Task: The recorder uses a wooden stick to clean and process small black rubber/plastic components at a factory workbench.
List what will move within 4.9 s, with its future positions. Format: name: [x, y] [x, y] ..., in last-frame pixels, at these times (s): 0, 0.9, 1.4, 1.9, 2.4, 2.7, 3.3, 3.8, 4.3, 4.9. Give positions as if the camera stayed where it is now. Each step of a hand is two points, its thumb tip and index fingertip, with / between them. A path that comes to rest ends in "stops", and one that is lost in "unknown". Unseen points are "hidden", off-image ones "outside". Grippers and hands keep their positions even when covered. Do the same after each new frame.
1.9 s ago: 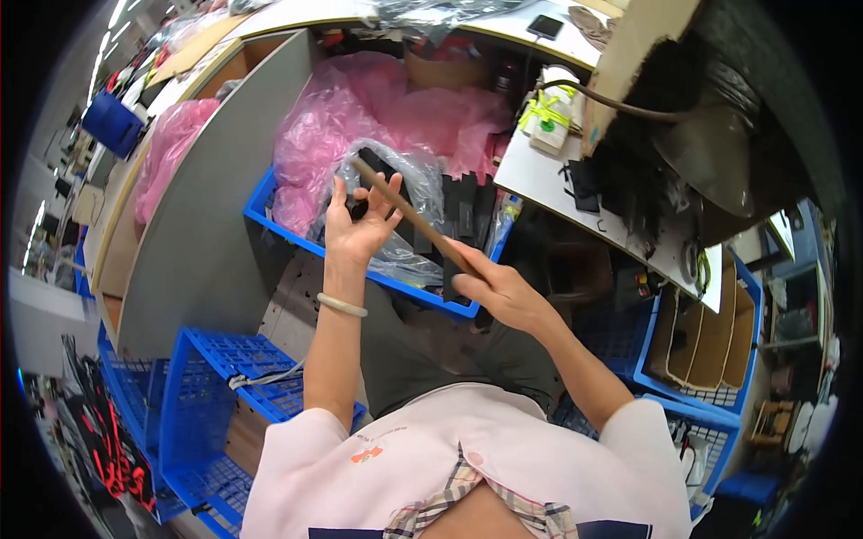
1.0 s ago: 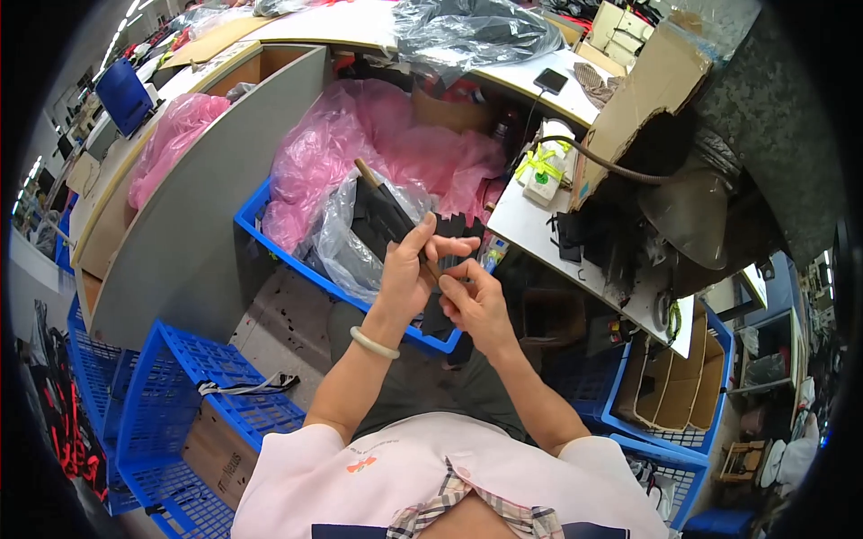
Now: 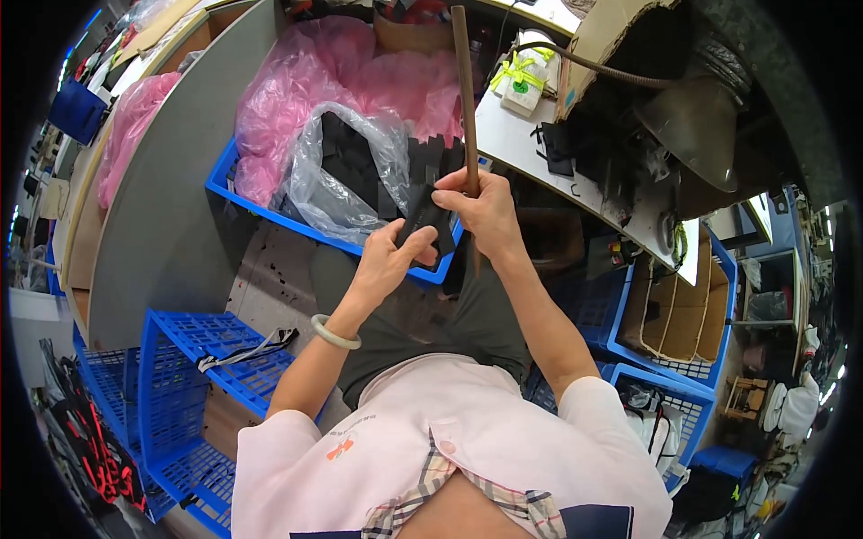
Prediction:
wooden stick: [471, 148] [368, 160] [388, 144] [446, 111] [471, 130] [499, 157] [504, 170] [560, 197] [537, 232] [523, 241]
black fabric sleeve: [419, 232] [324, 228] [328, 199] [321, 138] [381, 169] [348, 172] [428, 246] [382, 191] [445, 219] [501, 261]
black webbing strap: hidden hidden [371, 173] [371, 126] [413, 143] [431, 162] [449, 149] [487, 210] [502, 240] [543, 271]
left hand: [434, 233]/[430, 239] [325, 212]/[339, 209] [334, 183]/[340, 183] [339, 131]/[331, 122] [400, 145]/[392, 145] [362, 163]/[357, 167] [434, 262]/[451, 247] [388, 196]/[395, 187] [478, 225]/[474, 232] [529, 247]/[527, 257]
right hand: [437, 195]/[442, 188] [360, 173]/[364, 178] [383, 161]/[386, 163] [415, 140]/[417, 142] [434, 156]/[435, 158] [460, 177]/[460, 179] [476, 175]/[477, 176] [522, 220]/[524, 221] [533, 268]/[537, 258] [534, 279]/[551, 267]

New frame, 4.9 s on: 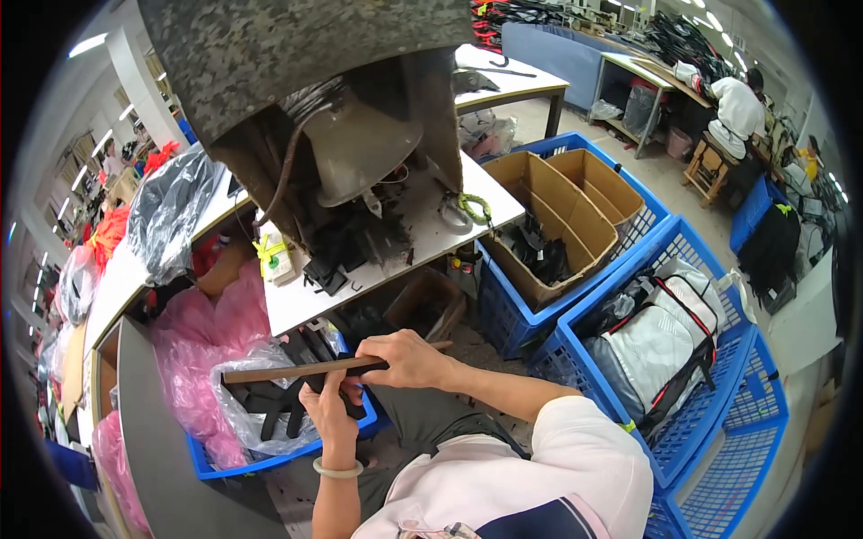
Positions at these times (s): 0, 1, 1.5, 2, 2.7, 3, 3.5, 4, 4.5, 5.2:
wooden stick: [330, 368] [340, 332] [308, 398] [319, 448] [295, 419] [294, 418] [293, 283] [278, 296] [277, 309] [252, 352]
black fabric sleeve: [330, 392] [294, 376] [280, 377] [285, 386] [245, 380] [245, 374] [261, 363] [278, 403] [281, 401] [307, 425]
black webbing strap: [364, 368] [362, 388] [327, 406] [307, 399] [293, 391] [294, 389] [300, 405] [289, 436] [290, 378] [305, 423]
left hand: [337, 367]/[345, 372] [311, 361]/[320, 354] [256, 359]/[267, 355] [261, 364]/[274, 362] [241, 354]/[245, 355] [234, 353]/[240, 358] [276, 357]/[283, 361] [262, 399]/[295, 390] [306, 391]/[274, 385] [286, 398]/[309, 387]
right hand: [363, 379]/[368, 359] [345, 370]/[342, 357] [312, 373]/[307, 366] [310, 391]/[306, 388] [317, 401]/[298, 386] [304, 400]/[285, 383] [271, 350]/[255, 331] [265, 369]/[257, 366] [284, 395]/[282, 385] [265, 386]/[281, 368]

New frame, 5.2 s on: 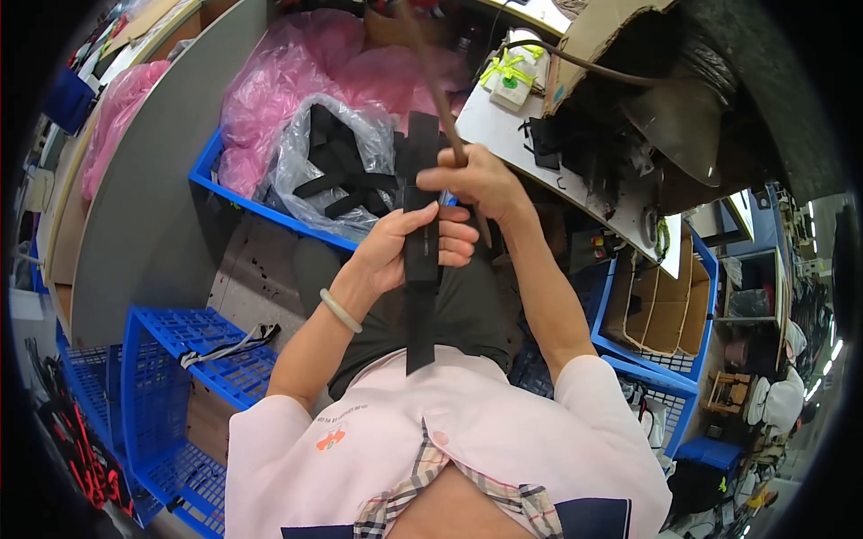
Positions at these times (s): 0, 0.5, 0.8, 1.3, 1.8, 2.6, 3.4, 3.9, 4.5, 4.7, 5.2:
wooden stick: [452, 132] [442, 147] [421, 154] [512, 152] [556, 134] [552, 178] [564, 209] [553, 195] [518, 211] [516, 222] [562, 231]
black fabric sleeve: [422, 247] [426, 213] [415, 197] [432, 176] [432, 176] hidden hidden hidden hidden hidden hidden
black webbing strap: [422, 243] [424, 219] [416, 203] [430, 183] [430, 183] hidden hidden hidden hidden hidden hidden
black fabric sleeve: hidden hidden hidden hidden hidden [482, 242] [494, 257] [497, 258] [512, 236] [506, 232] [513, 240]
left hand: [435, 205]/[464, 217] [433, 214]/[440, 232] [427, 209]/[434, 225] [425, 201]/[424, 202] [511, 165]/[515, 157] [489, 225]/[487, 232] [503, 243]/[505, 236] [517, 237]/[509, 243] [521, 242]/[530, 228] [514, 230]/[523, 221] [504, 225]/[513, 219]
right hand: [424, 171]/[461, 176] [436, 175]/[449, 180] [434, 177]/[440, 184] [543, 181]/[545, 162] [569, 160]/[573, 162] [522, 208]/[515, 215] [528, 257]/[530, 251] [538, 251]/[540, 239] [533, 241]/[542, 230] [525, 242]/[530, 238] [522, 240]/[524, 242]

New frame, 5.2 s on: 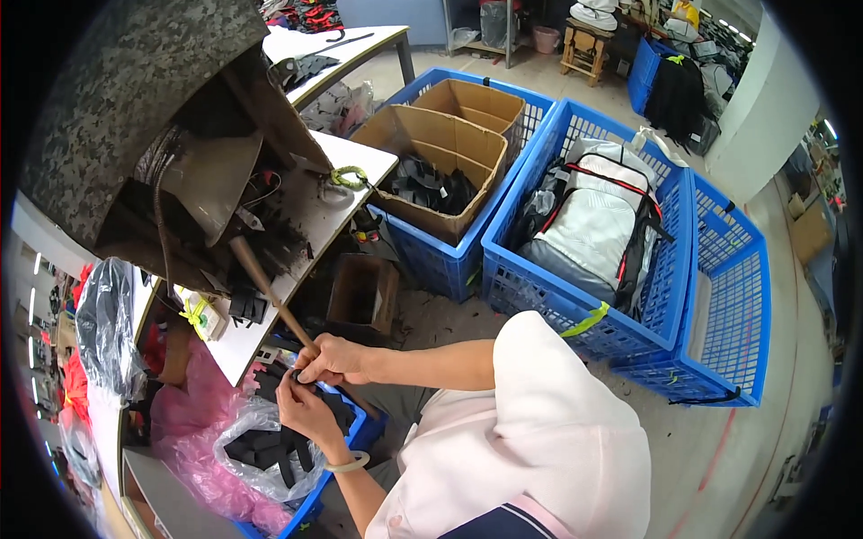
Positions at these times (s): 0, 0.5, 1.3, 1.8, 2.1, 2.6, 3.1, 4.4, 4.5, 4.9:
wooden stick: [302, 334] [270, 406] [243, 445] [259, 465] [211, 353] [216, 390] [258, 410] [210, 410] [207, 400] [219, 408]
black fabric sleeve: [305, 381] [293, 403] [256, 428] [251, 434] [255, 428] [256, 445] [265, 443] [260, 461] [251, 460] [244, 440]
left hand: [293, 386]/[290, 376] [279, 409]/[283, 402] [261, 437]/[254, 433] [251, 445]/[247, 437] [254, 433]/[257, 428] [245, 455]/[260, 454] [257, 452]/[270, 449] [260, 465]/[256, 453] [258, 468]/[251, 455] [256, 461]/[243, 448]
right hand: [302, 377]/[306, 373] [286, 398]/[283, 390] [255, 425]/[238, 415] [262, 429]/[246, 425] [253, 419]/[243, 406] [260, 436]/[244, 425] [264, 439]/[246, 427] [256, 459]/[246, 450] [247, 436]/[241, 429] [243, 418]/[235, 410]

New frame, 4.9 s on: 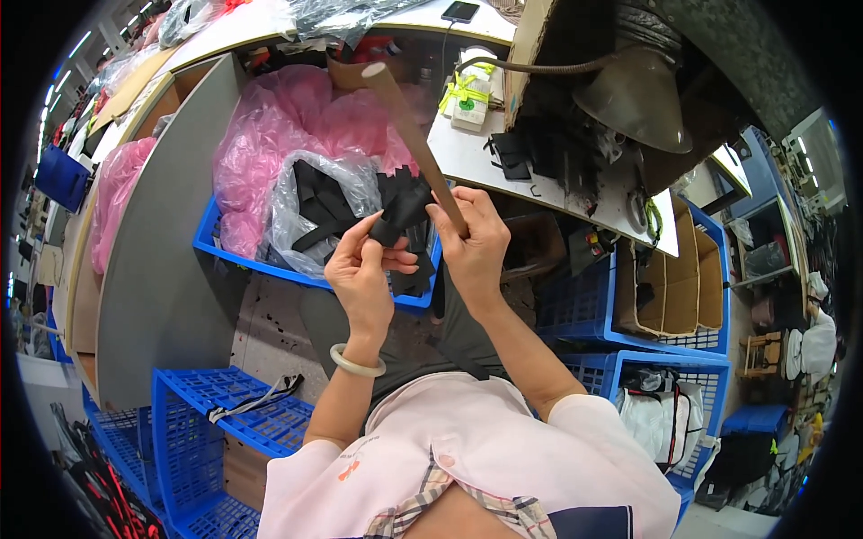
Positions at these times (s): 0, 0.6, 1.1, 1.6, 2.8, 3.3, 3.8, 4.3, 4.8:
wooden stick: [431, 172] [448, 171] [431, 208] [421, 219] [355, 253] [429, 209] [356, 197] [431, 248] [456, 269]
black fabric sleeve: [401, 216] [397, 226] [383, 231] [376, 232] [384, 246] [371, 232] [349, 228] [433, 220] [440, 212]
left hand: [376, 237]/[384, 215] [367, 241]/[383, 219] [347, 229]/[362, 214] [338, 221]/[355, 198] [371, 207]/[390, 230] [342, 197]/[390, 216] [341, 192]/[363, 204] [426, 178]/[425, 206] [426, 167]/[425, 192]
right hand: [436, 209]/[442, 196] [420, 229]/[424, 222] [397, 239]/[408, 268] [393, 237]/[400, 269] [387, 270]/[394, 276] [387, 240]/[379, 248] [355, 237]/[365, 249] [432, 244]/[430, 239] [446, 269]/[432, 224]

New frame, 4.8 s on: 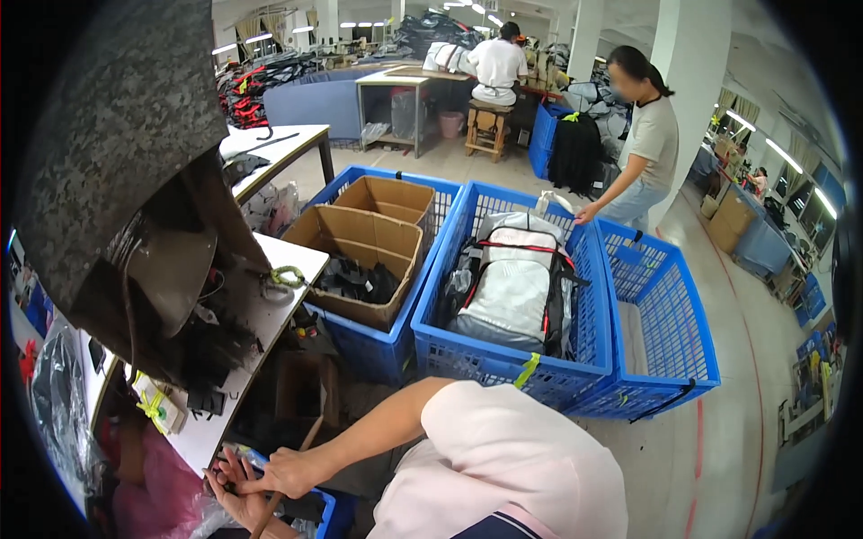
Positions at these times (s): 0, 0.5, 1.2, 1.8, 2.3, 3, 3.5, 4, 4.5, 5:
wooden stick: [283, 485] [266, 518] [264, 507] [239, 537] [216, 534] [209, 460] [215, 482] [234, 480] [252, 510] [169, 495]
black fabric sleeve: [236, 481] [240, 500] outside outside outside [224, 528] [265, 517] [302, 521] outside outside
black webbing strap: hidden hidden hidden hidden hidden hidden hidden hidden [272, 522] [226, 535]
left hand: [201, 475]/[219, 485] [210, 498]/[229, 509] outside/[215, 538] [192, 538]/outside outside/[190, 513] [227, 528]/[265, 518] [278, 515]/[291, 504] [297, 514]/[303, 500] outside outside/[218, 530]
right hand: [282, 493]/[243, 492] [265, 518]/[244, 516] [300, 477]/[272, 484] [256, 514]/[262, 510] [240, 522]/[244, 517] [215, 483]/[220, 483] [245, 513]/[242, 501] [254, 500]/[258, 499] [266, 510]/[261, 505] [193, 527]/[194, 523]

